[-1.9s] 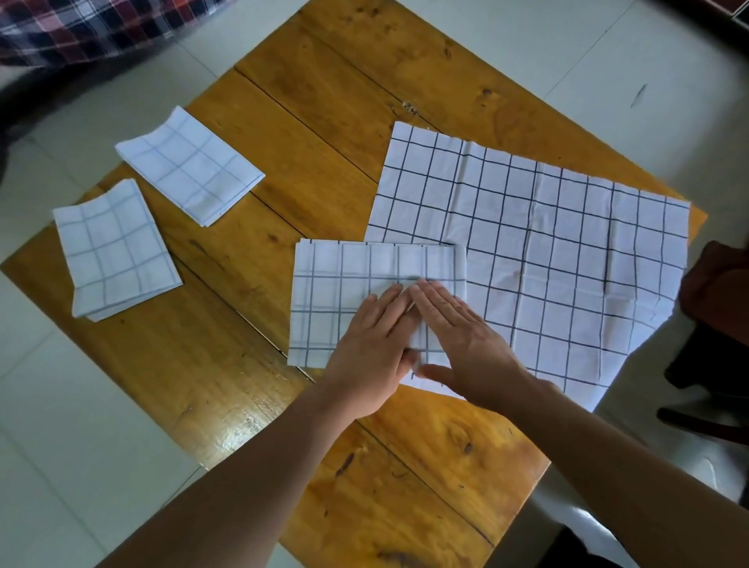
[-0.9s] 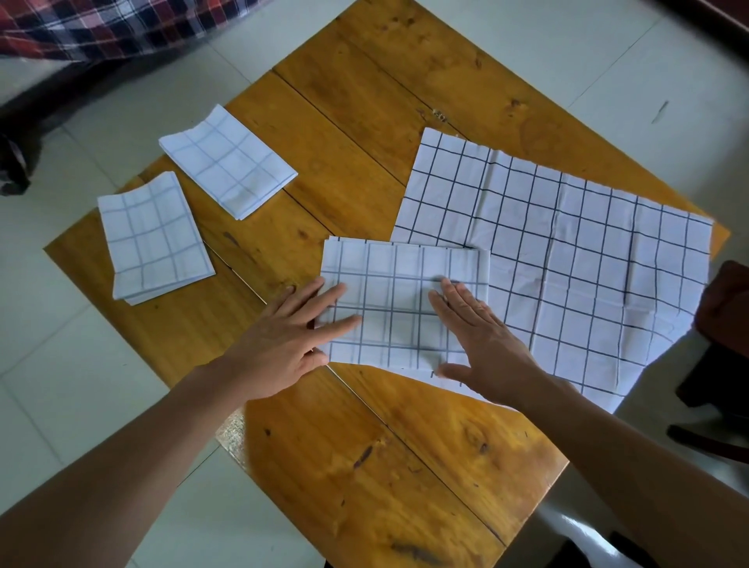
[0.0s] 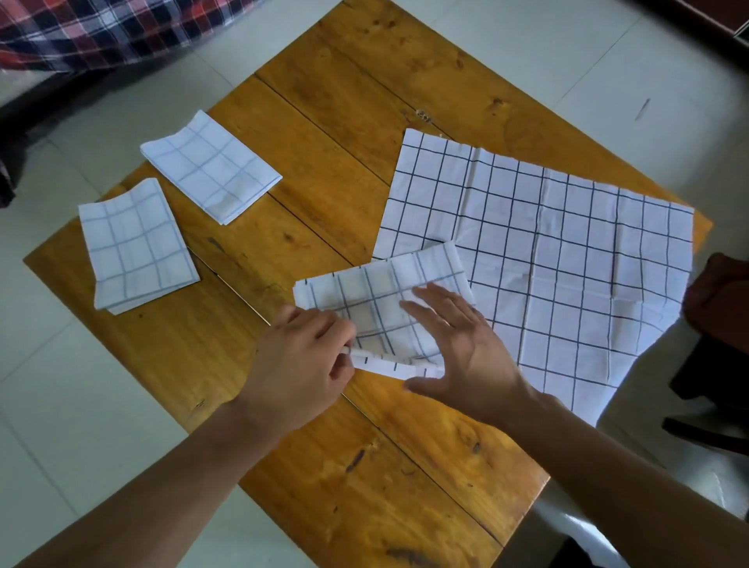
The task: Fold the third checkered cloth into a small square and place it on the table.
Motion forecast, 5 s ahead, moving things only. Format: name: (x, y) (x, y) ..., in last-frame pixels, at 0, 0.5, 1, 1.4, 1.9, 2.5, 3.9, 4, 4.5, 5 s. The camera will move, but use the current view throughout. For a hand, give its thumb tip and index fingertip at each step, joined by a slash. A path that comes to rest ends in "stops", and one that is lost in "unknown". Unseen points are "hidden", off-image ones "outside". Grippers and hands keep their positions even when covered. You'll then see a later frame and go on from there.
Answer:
white checkered cloth: (386, 310) (434, 335) (443, 358) (440, 350) (442, 338) (445, 322) stops
left hand: (338, 350)/(341, 348) (380, 399)/(384, 379) (381, 408)/(382, 415) (380, 410)/(382, 382) (380, 359)/(384, 357) (389, 337)/(374, 342) (391, 329)/(396, 326) (394, 329)/(396, 325) (399, 335)/(398, 329) (443, 347)/(438, 318)
right hand: (398, 384)/(401, 300) (458, 364)/(451, 373) (492, 369)/(481, 373) (492, 376)/(486, 374) (494, 386)/(489, 370) (497, 361)/(510, 371) (501, 357)/(513, 334) (500, 352)/(486, 316) (459, 354)/(464, 299) (458, 353)/(470, 296)

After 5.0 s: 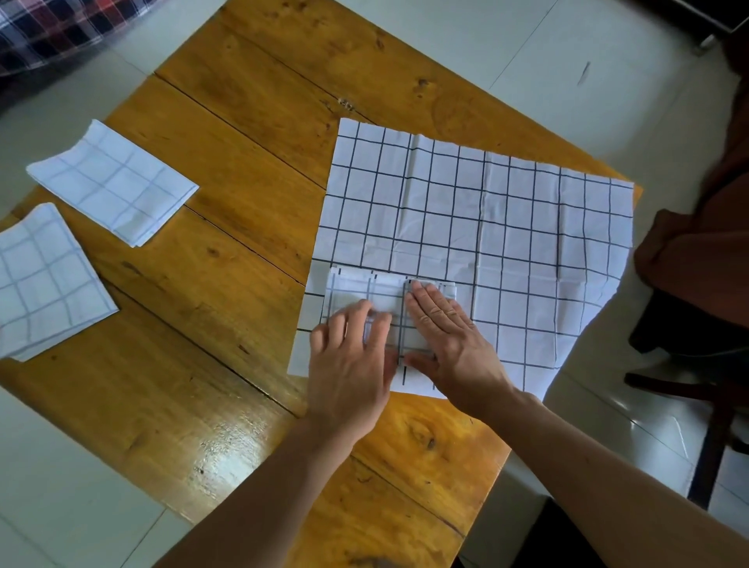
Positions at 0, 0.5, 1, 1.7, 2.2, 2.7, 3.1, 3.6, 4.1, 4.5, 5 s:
white checkered cloth: (391, 314) (391, 314) (391, 314) (391, 314) (391, 314) (391, 314) (391, 317) (379, 341) hidden hidden hidden
left hand: (389, 348)/(381, 318) (327, 348)/(335, 310) (328, 348)/(336, 313) (368, 352)/(353, 312) (344, 356)/(350, 325) (340, 370)/(344, 332) (337, 364)/(348, 339) (317, 329)/(310, 335) unknown
right hand: (405, 351)/(411, 292) (415, 352)/(423, 293) (434, 359)/(442, 290) (434, 361)/(440, 289) (435, 361)/(443, 288) (405, 378)/(429, 308) (407, 373)/(433, 300) (442, 338)/(441, 338) unknown

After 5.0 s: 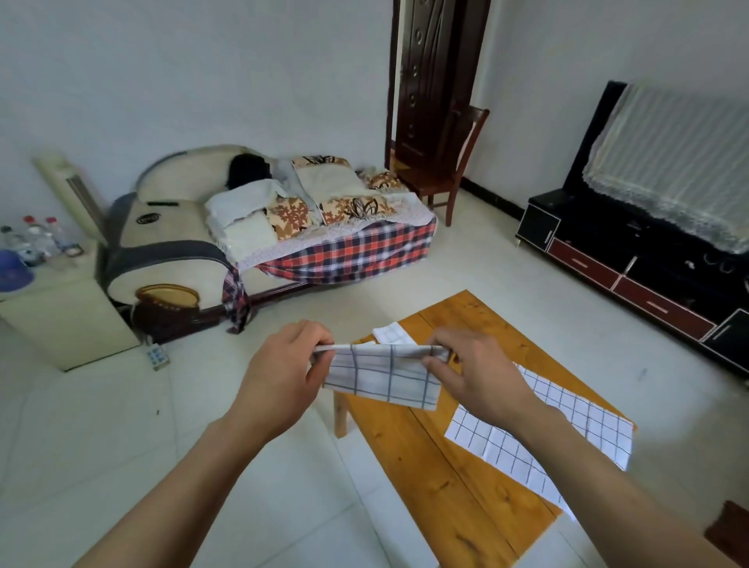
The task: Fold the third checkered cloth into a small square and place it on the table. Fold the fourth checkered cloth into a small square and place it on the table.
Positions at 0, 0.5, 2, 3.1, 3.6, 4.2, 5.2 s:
white checkered cloth: (382, 372) (249, 328) (379, 230) (433, 321) (440, 329) stops
left hand: (330, 351)/(328, 351) (212, 307)/(208, 308) (374, 220)/(371, 218) (430, 307)/(434, 307) (459, 284)/(465, 286) (395, 317)/(411, 318) (493, 438)/(514, 442)
right hand: (422, 358)/(428, 359) (292, 322)/(297, 325) (406, 236)/(401, 236) (442, 330)/(460, 333) (467, 286)/(485, 290) (364, 340)/(390, 348) (470, 536)/outside

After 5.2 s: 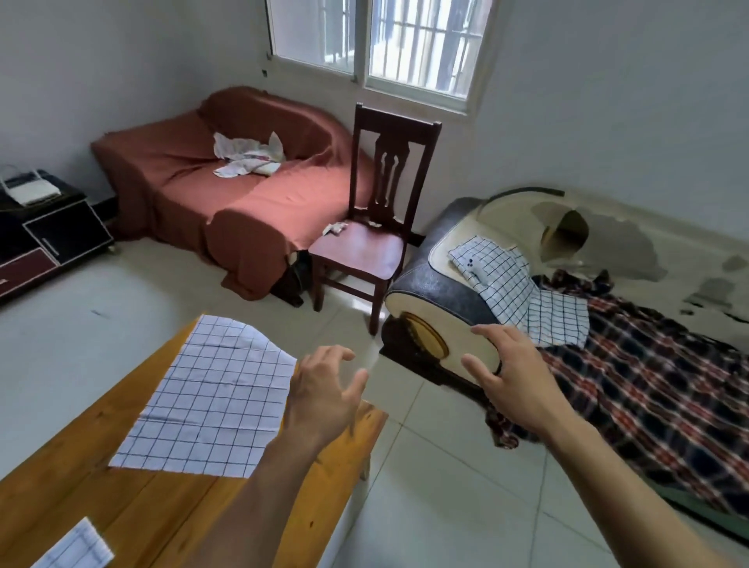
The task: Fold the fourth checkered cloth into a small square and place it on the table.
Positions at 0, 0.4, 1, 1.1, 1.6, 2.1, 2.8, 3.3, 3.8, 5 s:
white checkered cloth: (211, 398) (211, 398) (211, 398) (211, 398) (211, 398) (211, 398) (211, 398) (229, 376) (233, 396) (220, 426)
left hand: (363, 367)/(354, 352) (392, 302)/(380, 295) (346, 249)/(334, 249) (333, 245)/(322, 246) (271, 263)/(260, 267) (288, 303)/(269, 312) (298, 363)/(269, 362) (283, 356)/(276, 347) (281, 375)/(273, 378) (229, 470)/(233, 466)
right hand: (463, 355)/(471, 327) (462, 297)/(461, 276) (403, 234)/(394, 220) (384, 228)/(374, 216) (292, 229)/(281, 232) (267, 264)/(256, 276) (273, 343)/(243, 353) (279, 323)/(246, 341) (254, 329)/(236, 339) (165, 411)/(168, 412)

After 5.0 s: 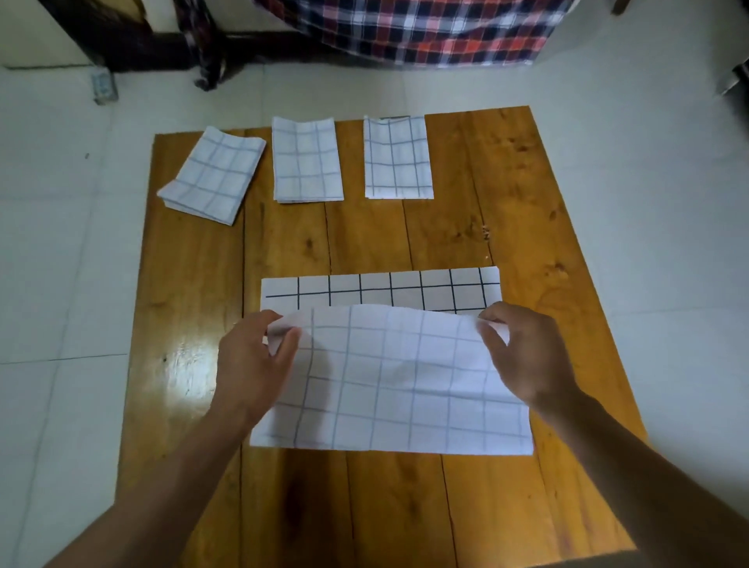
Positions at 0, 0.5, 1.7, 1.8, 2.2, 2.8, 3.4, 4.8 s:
white checkered cloth: (389, 369) (381, 359) (381, 349) stops
left hand: (294, 326)/(294, 335) (285, 310)/(287, 298) (277, 295)/(268, 291) (278, 300)/(264, 275) (310, 351)/(304, 320) (352, 427)/(342, 384) (364, 419)/(362, 380) (364, 425)/(364, 385)
right hand: (479, 322)/(475, 325) (454, 289)/(456, 295) (464, 279)/(464, 270) (469, 282)/(469, 263) (418, 348)/(414, 325) (384, 417)/(397, 361) (400, 415)/(411, 363) (378, 395)/(383, 353)

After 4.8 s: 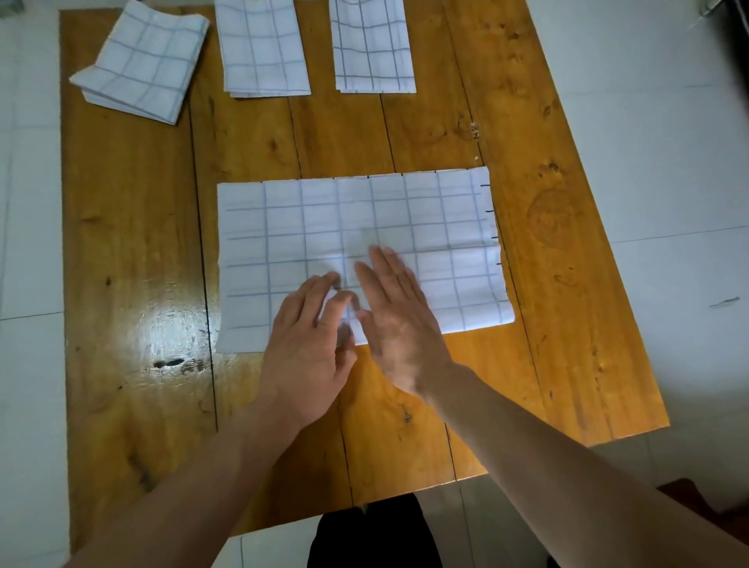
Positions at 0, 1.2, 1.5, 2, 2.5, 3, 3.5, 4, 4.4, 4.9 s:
white checkered cloth: (360, 258) (360, 258) (358, 255) (369, 263) (427, 279) (425, 310) (419, 309) (425, 311) (437, 243) (435, 235)
left hand: (350, 339)/(348, 298) (218, 375)/(274, 309) (223, 349)/(259, 306) (329, 371)/(330, 357) (316, 363)/(318, 355) (351, 401)/(354, 391) (356, 357)/(354, 313) (349, 304)/(364, 293) (355, 271)/(356, 279) (356, 247)/(356, 256)
right hand: (364, 307)/(367, 262) (359, 333)/(378, 278) (360, 328)/(373, 268) (358, 376)/(351, 336) (444, 392)/(455, 357) (499, 359)/(495, 320) (508, 341)/(496, 325) (517, 332)/(505, 318) (515, 301)/(513, 305) (515, 282)/(514, 291)

